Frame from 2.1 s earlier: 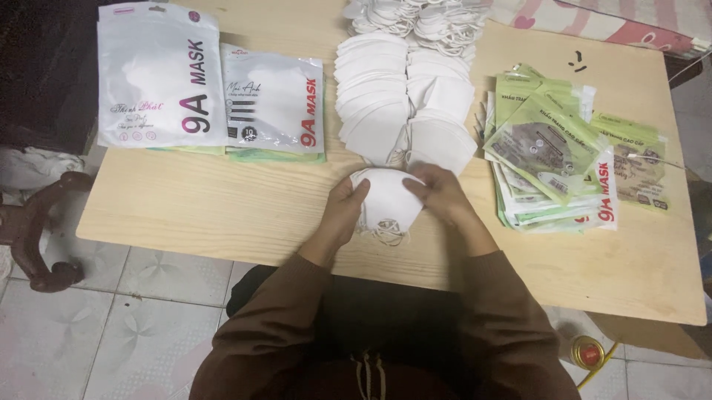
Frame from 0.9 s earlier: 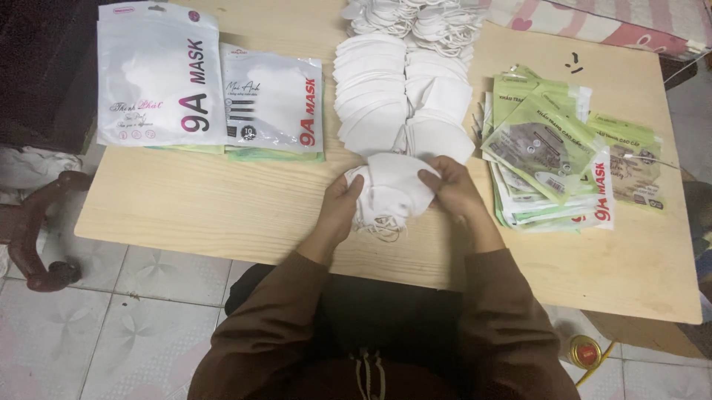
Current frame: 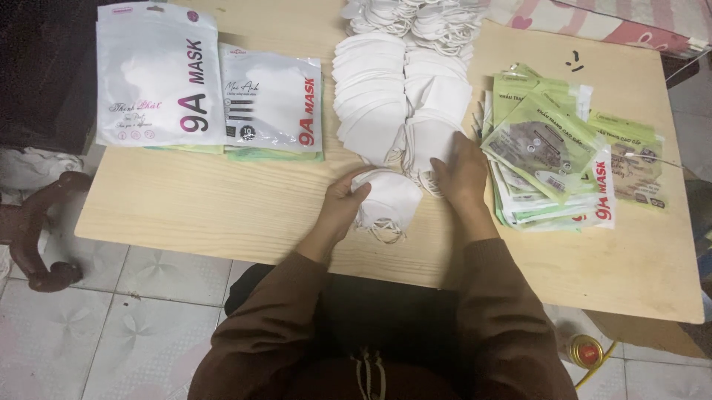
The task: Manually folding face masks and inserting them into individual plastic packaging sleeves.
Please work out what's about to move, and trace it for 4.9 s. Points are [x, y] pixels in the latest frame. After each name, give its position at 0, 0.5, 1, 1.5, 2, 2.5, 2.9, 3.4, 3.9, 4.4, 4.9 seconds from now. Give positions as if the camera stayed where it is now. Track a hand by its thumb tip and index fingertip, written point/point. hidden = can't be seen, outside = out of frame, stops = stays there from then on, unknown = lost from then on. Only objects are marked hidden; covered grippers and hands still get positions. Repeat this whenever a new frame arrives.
white folded face mask: [433, 144] [431, 146] [427, 153] [393, 195] hidden hidden hidden hidden hidden hidden hidden
white folded face mask: hidden hidden hidden [434, 143] [434, 143] [430, 146] [428, 153] [394, 194] hidden hidden hidden
left hand: [370, 183]/[369, 167] [368, 183]/[369, 167] [366, 183]/[364, 169] [371, 182]/[371, 169] [373, 185]/[373, 166] [372, 184]/[371, 167] [370, 184]/[369, 168] [375, 181]/[367, 170] [372, 186]/[343, 158] [354, 177]/[366, 162] [355, 173]/[372, 167]
right hand: [435, 161]/[457, 134] [439, 160]/[461, 134] [458, 142]/[463, 138] [407, 180]/[409, 179] [434, 159]/[458, 128] [445, 154]/[455, 143] [454, 143]/[454, 140] [408, 183]/[406, 177] [398, 220]/[390, 183] [389, 229]/[400, 181] [383, 219]/[392, 189]

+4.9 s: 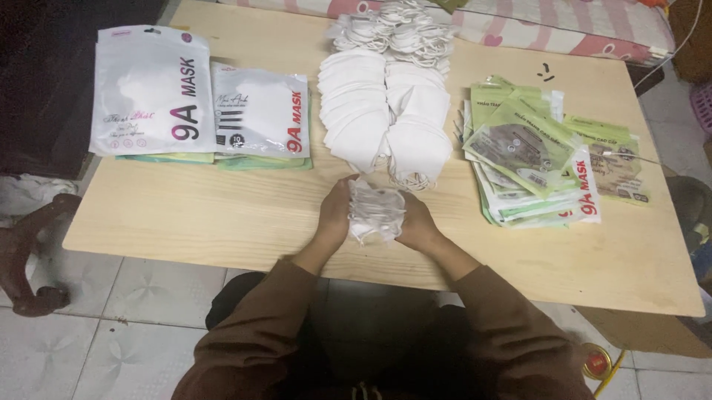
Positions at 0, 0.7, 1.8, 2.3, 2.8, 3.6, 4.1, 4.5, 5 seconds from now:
stack of white face masks: [375, 213] [376, 213] [380, 200] [359, 211] stops
left hand: [341, 177]/[358, 173] [340, 178]/[362, 181] [358, 185]/[355, 167] [331, 171]/[350, 177] [335, 170]/[351, 183] [340, 162]/[357, 171] [339, 157]/[358, 163] [342, 162]/[359, 168] [341, 158]/[367, 161]
right hand: [369, 221]/[378, 193] [375, 219]/[378, 203] [389, 201]/[391, 179] [355, 217]/[362, 201] [373, 210]/[365, 200] [365, 217]/[362, 201] [374, 207]/[374, 173] [364, 218]/[364, 195] [376, 203]/[373, 174]

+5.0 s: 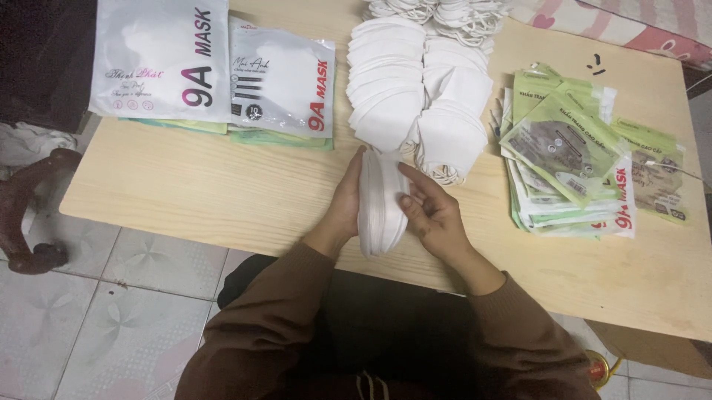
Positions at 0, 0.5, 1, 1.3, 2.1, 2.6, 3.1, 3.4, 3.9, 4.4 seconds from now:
left hand: [372, 143]/[398, 147] [372, 143]/[400, 147] [372, 146]/[395, 148] [370, 148]/[389, 154] [372, 148]/[393, 152] [370, 152]/[388, 156] stops
right hand: [405, 197]/[405, 163] [411, 193]/[403, 165] [403, 194]/[395, 175] [398, 201]/[390, 187] [402, 198]/[391, 184] [396, 207]/[392, 182] [388, 213]/[389, 189] [403, 202]/[401, 169] [391, 210]/[392, 187] [399, 204]/[392, 188]

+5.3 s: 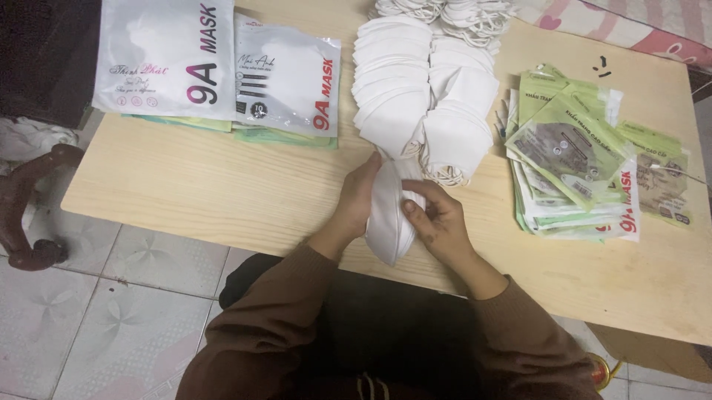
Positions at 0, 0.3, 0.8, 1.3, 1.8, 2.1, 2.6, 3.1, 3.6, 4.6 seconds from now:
stack of white face masks: [392, 209] [392, 210] [392, 211] [394, 208] [428, 180] [427, 180] [428, 188] [392, 152] [361, 133] [430, 209]
green plastic packaging sleeve: [568, 144] [568, 144] [568, 144] [568, 144] [568, 144] [568, 144] [568, 144] [580, 139] [578, 149] [384, 182]
left hand: [376, 153]/[387, 159] [376, 155]/[388, 159] [380, 155]/[392, 161] [388, 155]/[393, 162] [420, 222]/[415, 194] [423, 207]/[414, 185] [420, 204]/[410, 179] [400, 171]/[371, 141] [359, 157]/[353, 126] [425, 231]/[421, 193]
right hand: [406, 202]/[403, 183] [411, 198]/[405, 179] [407, 202]/[398, 185] [412, 200]/[424, 156] [459, 190]/[474, 169] [443, 204]/[454, 179] [437, 214]/[444, 190] [542, 199]/[555, 167] [549, 173]/[560, 175] [432, 215]/[423, 191]

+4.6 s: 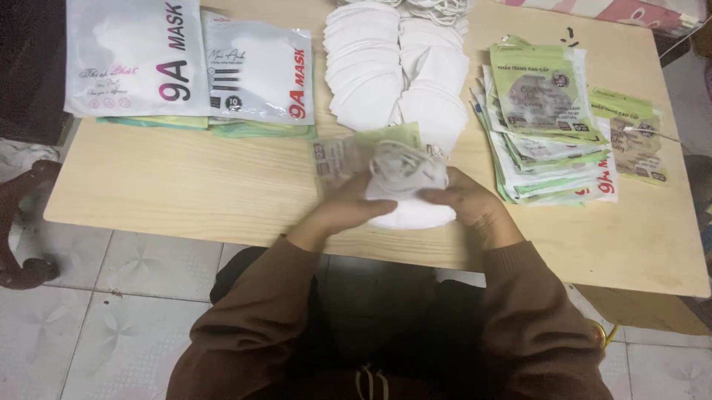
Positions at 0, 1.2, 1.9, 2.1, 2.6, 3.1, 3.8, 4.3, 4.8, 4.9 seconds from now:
stack of white face masks: [408, 187] [432, 159] [400, 178] [398, 181] [392, 196] [353, 196] [381, 226] [389, 196] hidden hidden
green plastic packaging sleeve: [362, 164] [339, 186] [331, 182] [328, 184] [349, 181] [374, 199] [394, 205] [398, 177] [381, 102] [348, 91]
left hand: [403, 206]/[398, 172] [384, 195]/[377, 169] [357, 178]/[353, 164] [360, 182]/[357, 166] [385, 193]/[385, 177] [416, 211]/[414, 191] [377, 167]/[379, 174] [348, 143]/[361, 148] [355, 156]/[323, 123] [373, 174]/[357, 147]
right hand: [410, 192]/[401, 170] [431, 166]/[435, 148] [404, 189]/[403, 174] [398, 190]/[396, 174] [377, 203]/[367, 179] [377, 205]/[370, 200] [445, 150]/[446, 141] [430, 143]/[427, 139] [395, 139]/[397, 129] [367, 114]/[373, 101]

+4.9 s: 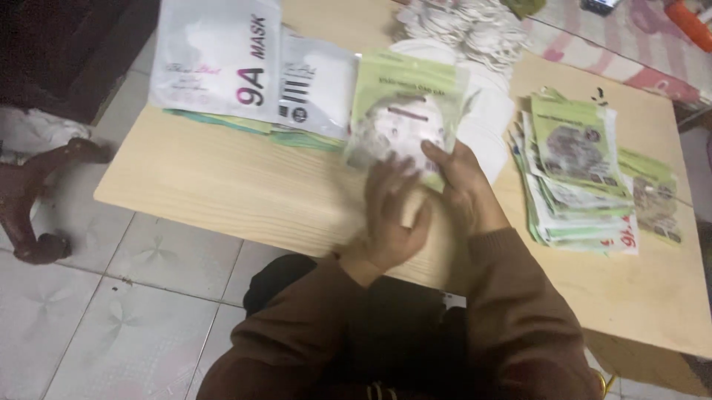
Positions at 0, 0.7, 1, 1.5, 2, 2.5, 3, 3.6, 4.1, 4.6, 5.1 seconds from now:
green plastic packaging sleeve: [405, 117] [329, 64] [324, 64] [320, 65] [323, 68] [319, 65] [307, 72] [325, 67] stops
large white 9A mask package: [217, 52] [217, 52] [217, 52] [217, 52] [213, 62] [206, 60] [214, 65] [242, 56] stops
white folded face mask: hidden hidden hidden hidden hidden hidden hidden [487, 145] [487, 145] [475, 153] [447, 197]
left hand: [428, 198]/[422, 171] [419, 187]/[414, 165] [417, 187]/[414, 164] [358, 147]/[357, 135] [237, 114]/[243, 62] [189, 128]/[219, 68] [207, 117]/[231, 69] [403, 210]/[412, 162] [450, 169]/[445, 159] [429, 174]/[425, 165] [445, 178]/[438, 165]
right hand: [419, 139]/[423, 128] [351, 68]/[374, 59] [358, 76]/[384, 61] [361, 110]/[374, 85] [350, 89]/[388, 78] [349, 96]/[363, 67] [332, 82]/[348, 59] [501, 133]/[519, 115] [492, 164]/[516, 131] [509, 154]/[509, 148] [474, 180]/[473, 174]

